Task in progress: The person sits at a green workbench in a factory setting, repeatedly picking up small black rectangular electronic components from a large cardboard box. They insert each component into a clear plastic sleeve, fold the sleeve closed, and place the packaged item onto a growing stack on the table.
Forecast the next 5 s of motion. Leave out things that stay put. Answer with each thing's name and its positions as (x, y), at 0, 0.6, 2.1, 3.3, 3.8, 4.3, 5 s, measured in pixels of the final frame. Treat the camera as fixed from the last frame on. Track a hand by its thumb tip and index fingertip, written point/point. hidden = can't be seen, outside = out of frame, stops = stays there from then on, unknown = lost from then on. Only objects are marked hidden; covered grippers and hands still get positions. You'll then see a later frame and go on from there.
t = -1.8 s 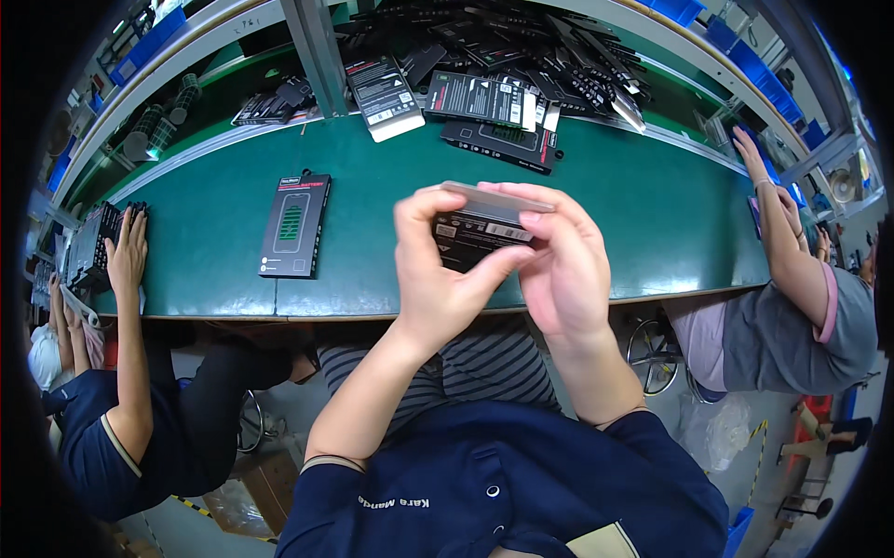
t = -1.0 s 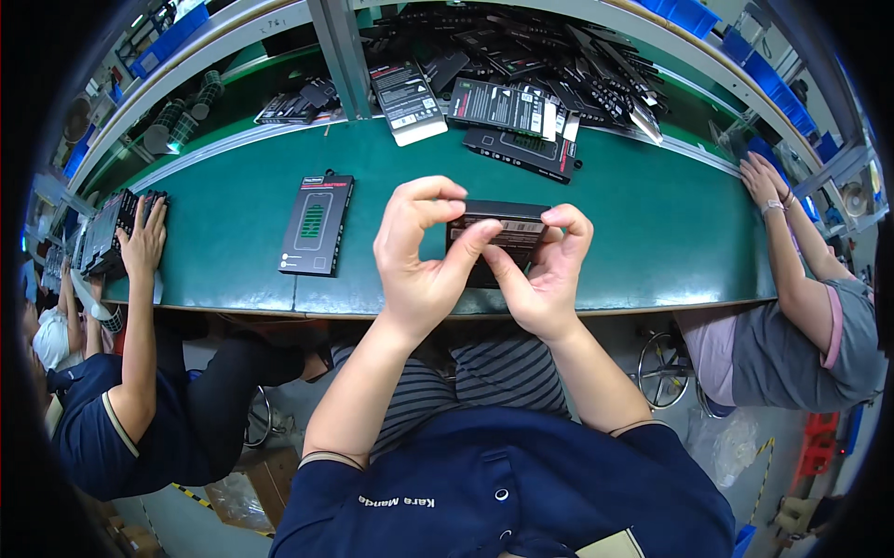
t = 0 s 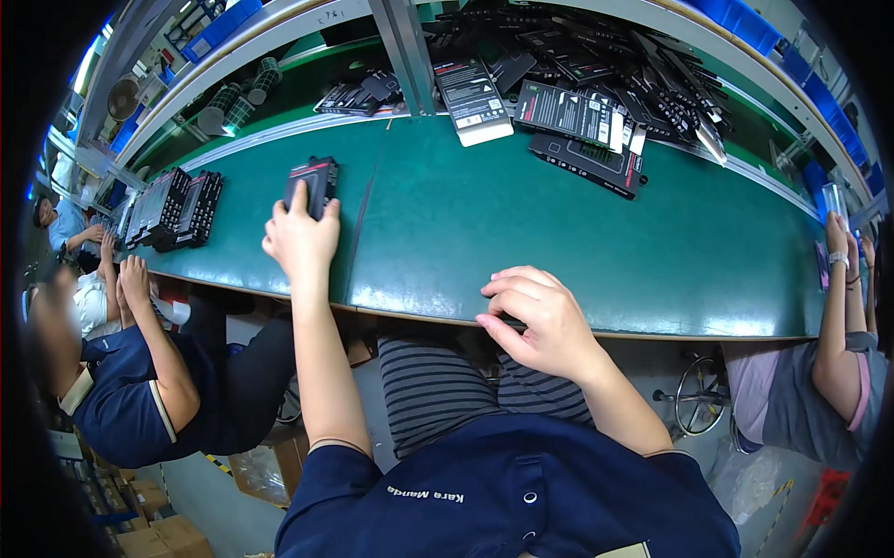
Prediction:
black battery box: (311, 188) (294, 193) (193, 204) stops
black battery box: (328, 195) (309, 198) hidden hidden hidden hidden hidden
black battery box: (587, 162) (587, 162) (587, 162) (562, 186) (546, 248) (547, 257) (521, 253)
left hand: (335, 205)/(301, 183) (307, 207)/(275, 196) (315, 211)/(294, 208) (353, 204)/(332, 188) (535, 335)/(550, 271) (529, 309)/(526, 264) (495, 263)/(482, 248)

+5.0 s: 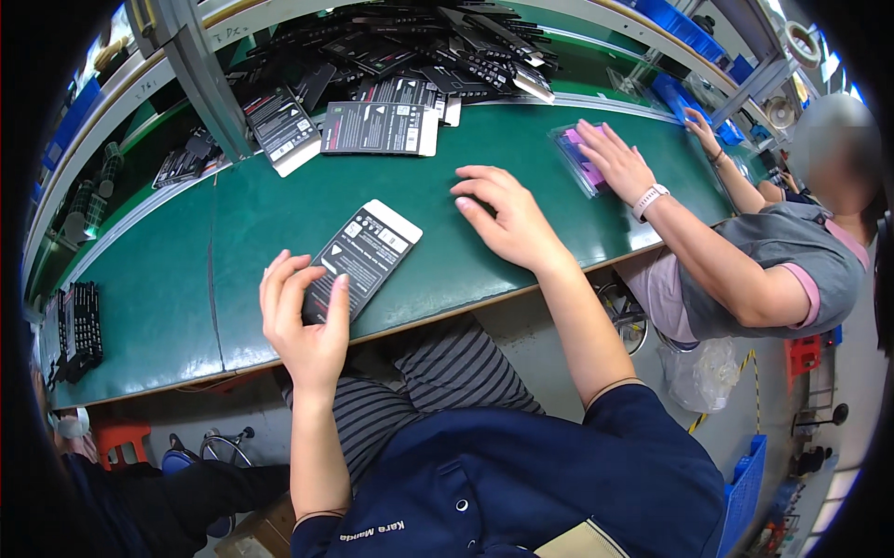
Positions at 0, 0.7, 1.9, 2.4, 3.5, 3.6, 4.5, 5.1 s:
black battery box: (358, 262) (385, 275) (374, 260) (361, 271) (243, 290) stops
black battery box: (380, 128) (380, 128) (380, 128) (380, 128) (420, 247) (408, 261) (374, 240) (339, 281)
pink battery in clear tray: (577, 160) (479, 240) hidden hidden hidden hidden hidden hidden
pink battery in clear tray: hidden (584, 160) (584, 160) (584, 160) (613, 142) (603, 143) hidden hidden
left hand: (337, 282)/(318, 273) (401, 309)/(381, 253) (411, 268)/(350, 235) (352, 243)/(329, 239) (433, 293)/(399, 232) (434, 294)/(392, 235) (434, 261)/(336, 202) (340, 235)/(315, 235)
right hand: (463, 207)/(460, 193) (500, 271)/(502, 238) (435, 224)/(413, 207) (416, 233)/(435, 207) (593, 143)/(604, 124) (596, 154)/(605, 137) (432, 233)/(382, 212) (386, 250)/(415, 207)

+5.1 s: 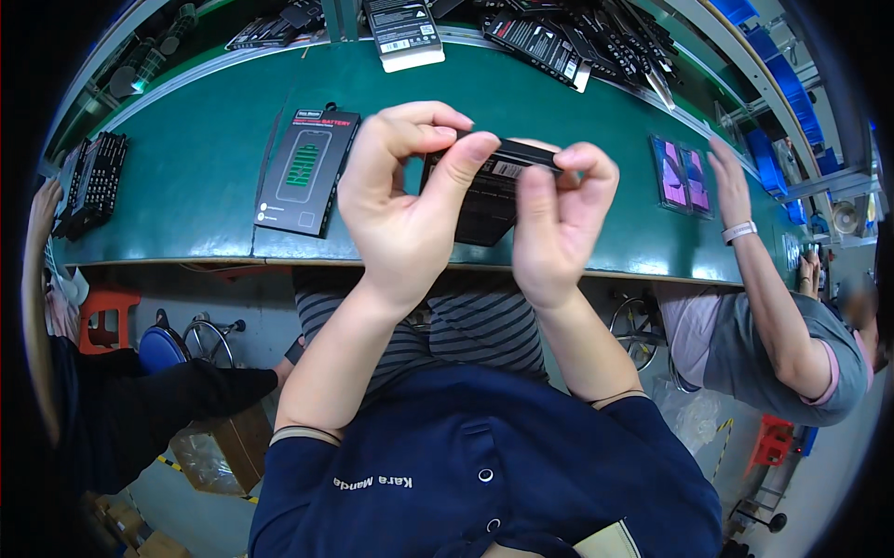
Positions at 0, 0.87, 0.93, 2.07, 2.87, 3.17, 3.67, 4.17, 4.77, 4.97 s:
black battery box: (485, 188) (306, 151) (296, 164) (296, 164) (296, 164) (296, 164) (296, 164) hidden hidden hidden
black battery box: (404, 31) (435, 70) (447, 95) (526, 164) (500, 174) (500, 173) (422, 172) (291, 162) stops
black battery box: (536, 49) (536, 49) (536, 49) (536, 49) (536, 49) (536, 49) (536, 49) (494, 92) (494, 202) (476, 214)
pink battery in clear tray: (697, 181) (697, 181) (697, 181) (697, 181) (697, 181) (697, 181) (697, 181) (697, 181) (613, 183) (579, 226)
left hand: (474, 142)/(447, 131) (352, 171)/(301, 109) (396, 184)/(362, 103) (533, 218)/(507, 108) (475, 122)/(443, 113) (473, 125)/(452, 106) (420, 162)/(386, 111) (445, 186)/(439, 117) (489, 240)/(484, 163) (482, 250)/(481, 167)
right hand: (509, 179)/(559, 148) (451, 165)/(462, 107) (481, 183)/(484, 136) (590, 192)/(589, 130) (542, 145)/(533, 115) (550, 137)/(565, 128) (439, 266)/(470, 261) (503, 167)/(509, 111) (600, 203)/(619, 174) (565, 251)/(565, 191)

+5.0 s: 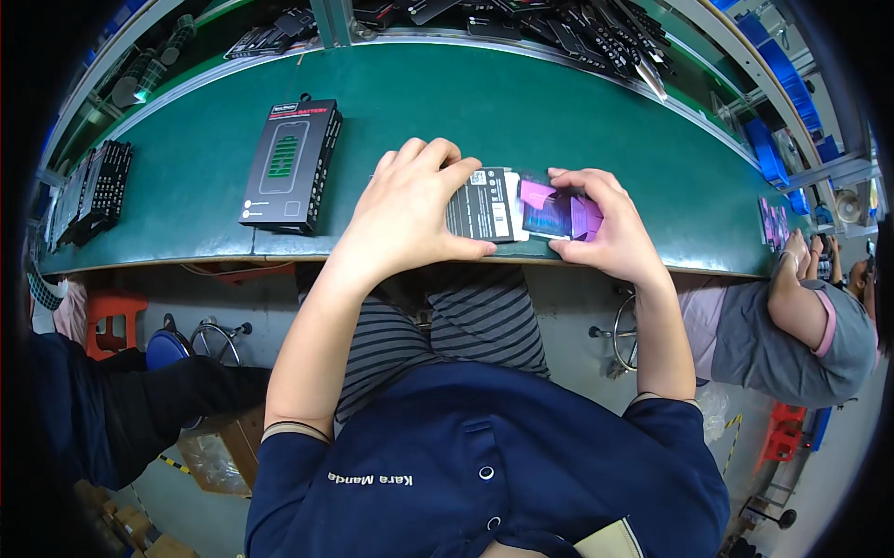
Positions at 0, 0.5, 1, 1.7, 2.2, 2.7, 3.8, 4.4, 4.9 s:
black battery box: (461, 205) (459, 224) (480, 161) (462, 173) (285, 135) (257, 144) (116, 166) stops
pink battery in clear tray: (562, 212) (542, 228) hidden hidden hidden hidden hidden hidden hidden
left hand: (475, 244)/(471, 162) (482, 259)/(474, 178) (532, 196)/(445, 127) (458, 145)/(432, 125) (292, 141)/(268, 108) (301, 201)/(259, 149) (160, 195)/(134, 222) (339, 91)/(309, 68) (355, 83)/(339, 65)
right hand: (559, 243)/(557, 184) (556, 255)/(527, 206) (543, 141)/(503, 112) (475, 180)/(530, 156) (410, 245)/(418, 227) (413, 254)/(420, 240) (463, 205)/(452, 172) (456, 16)/outside (474, 24)/outside

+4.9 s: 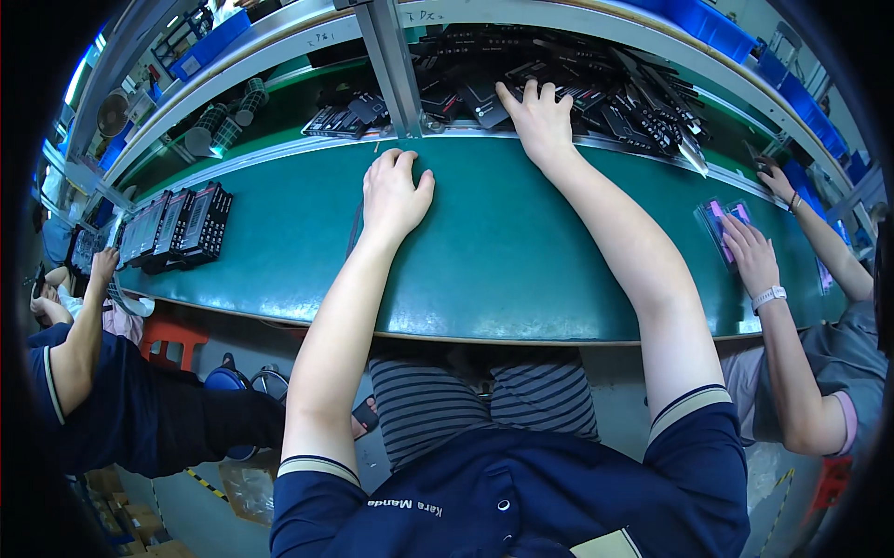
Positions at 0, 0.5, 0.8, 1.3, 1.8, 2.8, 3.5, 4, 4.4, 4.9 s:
black battery box: hidden (534, 232) (528, 286) (520, 298) (524, 302) (536, 295) (450, 262) (388, 252) stops
black battery box: hidden (571, 160) (579, 180) (579, 180) (579, 180) (579, 180) (579, 180) (552, 263) (574, 324) (545, 310)
black battery box: hidden (596, 206) (582, 224) stops
pink battery in clear tray: (718, 230) (718, 230) (714, 230) (606, 307) (588, 310) hidden hidden hidden hidden hidden
pink battery in clear tray: (742, 223) (742, 223) (742, 223) (742, 223) (742, 223) (742, 223) (742, 223) (742, 223) (698, 228) (626, 321)
left hand: (426, 174)/(410, 155) (499, 257)/(520, 206) (508, 296)/(509, 262) (526, 339)/(538, 260) (530, 335)/(534, 259) (509, 272)/(488, 239) (442, 261)/(412, 211) (512, 327)/(530, 250) (557, 367)/(578, 310) (541, 342)/(554, 271)
right hand: (526, 113)/(503, 83) (615, 230)/(619, 180) (705, 247)/(718, 234) (607, 336)/(619, 310) (589, 341)/(599, 317) (564, 280)/(569, 261) (478, 340)/(495, 321) (591, 274)/(575, 258) (684, 252)/(695, 237) (638, 349)/(647, 328)

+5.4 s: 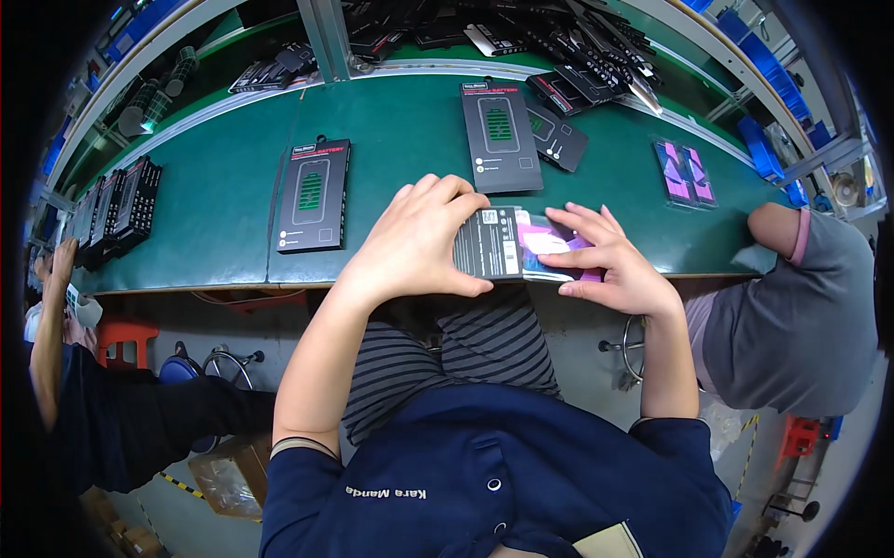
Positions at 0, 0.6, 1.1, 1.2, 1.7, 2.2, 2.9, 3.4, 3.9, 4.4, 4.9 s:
black battery box: (472, 244) (491, 190) (481, 211) (482, 214) (312, 188) (308, 193) (308, 193) (308, 193) (308, 193) hidden hidden
black battery box: (501, 135) (501, 135) (501, 135) (501, 135) (501, 129) (528, 256) (468, 246) (463, 200) (468, 203) (305, 185) (304, 189)
black battery box: (555, 135) (555, 135) (555, 135) (555, 135) (555, 135) (555, 135) (555, 135) (555, 135) (555, 135) (513, 134) (502, 236)
pink battery in clear tray: (673, 172) (673, 172) (673, 172) (673, 172) (673, 172) (668, 167) (515, 240) hidden hidden hidden hidden
pink battery in clear tray: (698, 176) (698, 176) (698, 176) (698, 176) (698, 176) (698, 176) (698, 176) (698, 176) (698, 176) (698, 176) (683, 164)
left hand: (473, 283)/(478, 206) (524, 225)/(453, 155) (471, 183)/(455, 161) (467, 194)/(452, 175) (305, 193)/(280, 156) (491, 275)/(507, 236) (483, 280)/(492, 195) (447, 157)/(418, 140) (428, 162)/(395, 138) (317, 186)/(306, 146) (489, 249)/(473, 216)
right hand: (569, 293)/(553, 257) (547, 189)/(508, 155) (521, 197)/(545, 174) (492, 215)/(536, 189) (456, 211)/(475, 158) (650, 179)/(664, 172) (543, 275)/(521, 261) (498, 182)/(490, 161) (456, 225)/(507, 194) (502, 213)/(513, 164) (673, 173)/(683, 162)

